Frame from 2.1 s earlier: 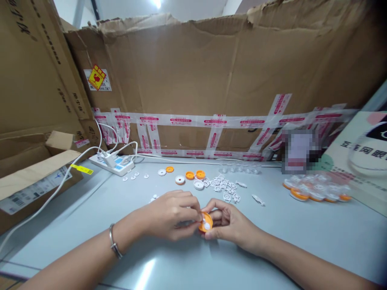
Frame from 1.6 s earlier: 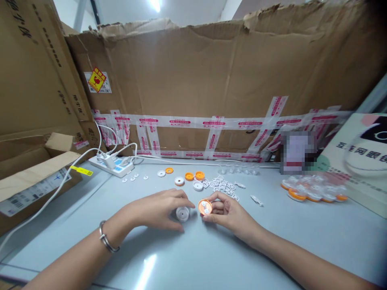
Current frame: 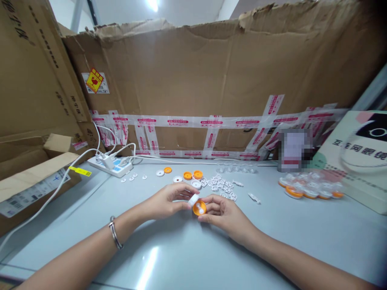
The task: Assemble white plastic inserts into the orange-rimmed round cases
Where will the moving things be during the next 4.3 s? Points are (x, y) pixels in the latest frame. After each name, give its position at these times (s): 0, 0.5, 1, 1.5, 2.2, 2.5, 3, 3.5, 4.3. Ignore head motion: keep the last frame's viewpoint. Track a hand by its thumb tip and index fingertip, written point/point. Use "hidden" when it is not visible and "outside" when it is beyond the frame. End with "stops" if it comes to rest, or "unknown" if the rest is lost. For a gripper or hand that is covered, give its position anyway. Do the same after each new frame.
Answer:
orange round case base: (200, 208) (201, 210) (202, 212) (202, 209) (200, 215) (199, 218) (198, 222) stops
white round housing insert: (193, 200) (196, 206) (197, 210) (201, 204) (200, 214) (198, 217) stops
white perforated plate: (238, 184) (238, 184) (238, 184) (238, 184) (238, 181) (238, 180) (210, 197) (198, 198) (199, 198)
left hand: (193, 208)/(200, 196) (196, 214)/(205, 204) (197, 218)/(207, 208) (195, 199)/(203, 194) (195, 220)/(204, 221) (194, 223)/(201, 222) (201, 215)/(208, 203) (194, 200)/(198, 202) (194, 200)/(197, 200)
right hand: (196, 218)/(198, 205) (196, 217)/(199, 207) (197, 220)/(197, 210) (206, 211)/(198, 211) (218, 189)/(219, 188) (235, 184)/(233, 180) (212, 197)/(209, 195) (221, 192)/(222, 189) (213, 192)/(213, 190)

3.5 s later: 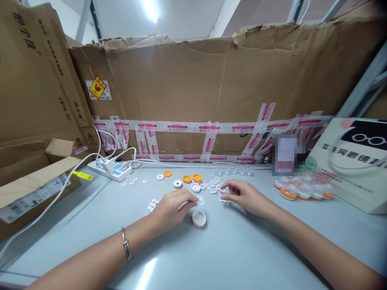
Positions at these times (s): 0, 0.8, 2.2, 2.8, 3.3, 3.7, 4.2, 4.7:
white perforated plate: (200, 200) (200, 199) (205, 200) (205, 205) (205, 211) (200, 197) (201, 200) (201, 201)
left hand: (195, 202)/(200, 204) (195, 202)/(198, 202) (200, 206)/(201, 206) (200, 207)/(200, 210) (202, 212)/(206, 211) (194, 198)/(195, 201) (195, 200)/(196, 203) (195, 201)/(196, 205)
right hand: (221, 195)/(221, 191) (213, 194)/(213, 193) (205, 202)/(201, 196) (205, 208)/(203, 202) (206, 208)/(204, 206) (222, 179)/(221, 187) (214, 192)/(214, 195) (217, 197)/(213, 199)

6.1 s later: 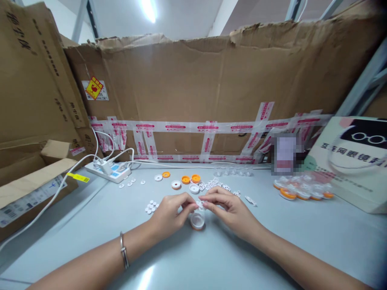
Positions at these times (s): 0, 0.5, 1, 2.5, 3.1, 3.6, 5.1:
right hand: (204, 203)/(197, 201) (204, 208)/(198, 201) (205, 212)/(199, 206) (204, 211)/(204, 208) (204, 209)/(205, 205) (203, 209)/(201, 200) (204, 209)/(205, 206)

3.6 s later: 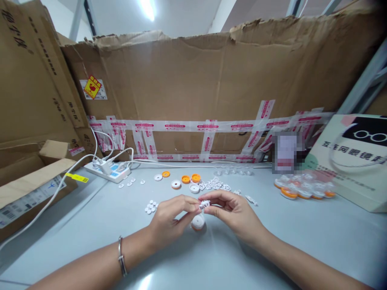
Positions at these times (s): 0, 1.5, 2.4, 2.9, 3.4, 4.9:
orange round case base: (198, 226) (198, 226) (198, 226) (196, 222) (196, 224) (189, 202)
white round housing insert: (198, 222) (198, 222) (198, 222) (196, 218) (196, 220) (189, 198)
white perforated plate: (204, 205) (203, 204) (204, 200) (198, 218) hidden hidden
white perforated backing plate: (205, 204) (204, 203) (204, 200) (199, 218) hidden hidden
left hand: (197, 211)/(200, 215) (197, 205)/(198, 207) (202, 214)/(201, 204) (203, 232)/(198, 218) (202, 233)/(197, 219) (197, 206)/(199, 194)
right hand: (203, 209)/(201, 200) (204, 210)/(205, 206) (205, 202)/(200, 199) (201, 216)/(199, 220) (200, 217)/(197, 226) (199, 180)/(194, 173)

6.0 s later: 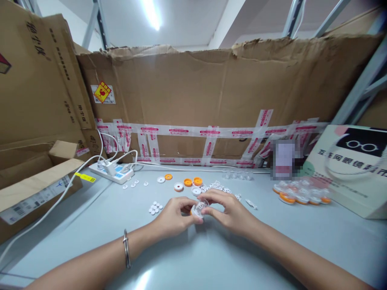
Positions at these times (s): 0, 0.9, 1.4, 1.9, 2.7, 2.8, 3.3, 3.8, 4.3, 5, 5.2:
orange round case base: (196, 213) (217, 199) (275, 191) hidden hidden hidden hidden hidden hidden (272, 193) (272, 193)
white round housing insert: (198, 211) (217, 197) (275, 188) hidden hidden hidden hidden hidden hidden (273, 190) (273, 190)
clear round case lid: (201, 207) (220, 194) (275, 184) hidden hidden hidden hidden hidden hidden (273, 188) (273, 188)
small white gear: (125, 186) (125, 186) (125, 186) (125, 186) (125, 186) (125, 186) (125, 186) (125, 186) (125, 186) (125, 186) (146, 194)
left hand: (203, 221)/(206, 213) (207, 220)/(200, 199) (200, 212)/(200, 212) (160, 180)/(161, 180) (180, 198)/(181, 198) (194, 210)/(194, 212) (158, 187)/(158, 190) (133, 206)/(136, 205) (132, 201)/(132, 205) (177, 205)/(184, 203) (192, 211)/(199, 212)
right hand: (203, 209)/(198, 204) (218, 190)/(224, 189) (269, 182)/(275, 181) (267, 183)/(273, 182) (248, 169)/(250, 172) (245, 171)/(247, 174) (238, 176)/(237, 178) (234, 179)/(234, 182) (233, 180)/(232, 182) (200, 226)/(198, 216) (198, 221)/(200, 222)

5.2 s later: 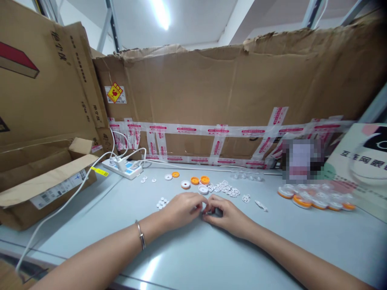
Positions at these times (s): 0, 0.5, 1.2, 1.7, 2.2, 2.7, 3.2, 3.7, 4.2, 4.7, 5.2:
white disc with center hole: (168, 176) (168, 176) (168, 177) (183, 187) (205, 202) (207, 212) (206, 211) hidden hidden hidden hidden
left hand: (198, 208)/(205, 209) (201, 210)/(206, 211) (160, 176)/(166, 176) (165, 182)/(170, 183) (191, 203)/(197, 207) (199, 214)/(199, 217) (202, 210)/(206, 210) (204, 214)/(204, 217) (203, 212)/(207, 211) stops
right hand: (204, 217)/(206, 219) (206, 216)/(208, 217) (207, 216)/(205, 215) (207, 216)/(205, 215) (208, 218)/(207, 212) (208, 219)/(205, 209) (204, 218)/(207, 215) (205, 218)/(205, 214) (205, 219)/(206, 215) (204, 217)/(204, 214) (203, 216)/(200, 212)

